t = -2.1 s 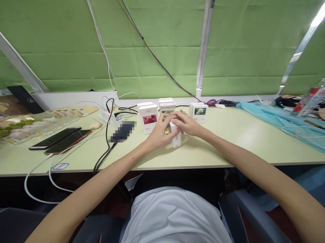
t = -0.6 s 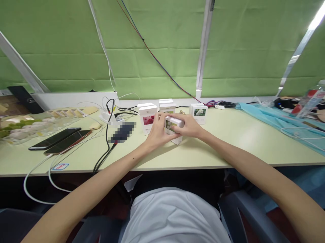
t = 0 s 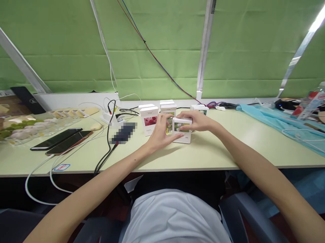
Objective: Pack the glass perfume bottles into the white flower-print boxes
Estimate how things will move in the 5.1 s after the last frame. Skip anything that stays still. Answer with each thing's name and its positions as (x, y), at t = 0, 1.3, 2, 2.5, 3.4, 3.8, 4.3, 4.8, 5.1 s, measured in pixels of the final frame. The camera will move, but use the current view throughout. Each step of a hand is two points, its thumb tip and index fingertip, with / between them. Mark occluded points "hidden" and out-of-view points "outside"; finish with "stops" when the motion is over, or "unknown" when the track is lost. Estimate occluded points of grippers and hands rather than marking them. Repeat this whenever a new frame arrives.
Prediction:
white flower-print box: (182, 131) (207, 120) (202, 120) stops
square glass perfume bottle: hidden (188, 126) (188, 126) (188, 126) (188, 126) (188, 126) (188, 127) (181, 129) (179, 129)
left hand: (182, 134)/(175, 118) (179, 129)/(176, 120) (179, 130)/(177, 121) (171, 128)/(171, 120) (171, 130)/(171, 134) (171, 130)/(171, 134) (170, 127)/(169, 131) (166, 118)/(167, 125) (166, 121)/(166, 123)
right hand: (180, 129)/(177, 122) (207, 119)/(202, 112) (202, 116)/(199, 110) (203, 117)/(198, 109) (187, 119)/(186, 118) (186, 122)/(187, 121) (185, 124)/(184, 123) (180, 128)/(179, 124) (179, 128)/(177, 123)

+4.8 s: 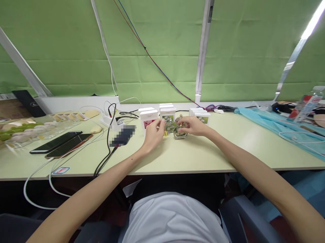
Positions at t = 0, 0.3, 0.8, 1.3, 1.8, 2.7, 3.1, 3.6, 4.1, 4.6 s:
left hand: (165, 121)/(166, 128) (165, 124)/(166, 126) (166, 135)/(168, 128) (166, 138)/(172, 131) (169, 140)/(173, 132) (166, 122)/(166, 124) (174, 132)/(173, 127) stops
right hand: (179, 130)/(178, 127) (178, 131)/(176, 126) (177, 133)/(175, 127) (177, 135)/(178, 131) (179, 135)/(179, 130) (178, 136)/(178, 130) (185, 122)/(188, 127) (197, 128)/(195, 132) stops

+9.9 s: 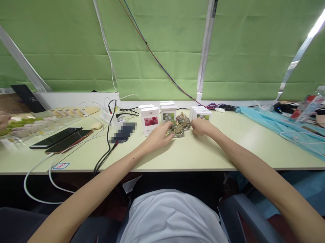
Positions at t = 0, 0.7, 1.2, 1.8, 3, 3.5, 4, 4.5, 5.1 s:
right hand: (198, 132)/(195, 130) (195, 132)/(193, 130) (194, 132)/(192, 131) (193, 133)/(192, 132) (189, 134)/(187, 133) (187, 134)/(187, 134) (188, 132)/(189, 133) (188, 129)/(186, 131) (186, 126)/(184, 128)

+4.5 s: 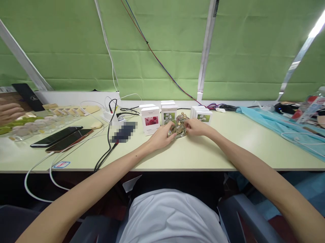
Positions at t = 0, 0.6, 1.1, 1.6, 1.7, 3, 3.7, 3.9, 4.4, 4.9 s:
right hand: (188, 129)/(187, 130) (187, 126)/(184, 128) (186, 125)/(185, 129) (185, 125)/(185, 129) (185, 124)/(185, 129) (185, 125)/(185, 130) (184, 124)/(184, 128) stops

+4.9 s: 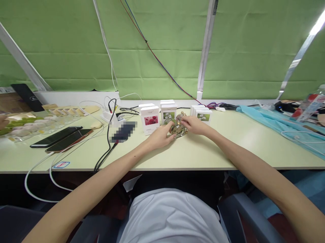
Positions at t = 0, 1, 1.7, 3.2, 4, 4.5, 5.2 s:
right hand: (182, 121)/(183, 126) (179, 119)/(180, 124) stops

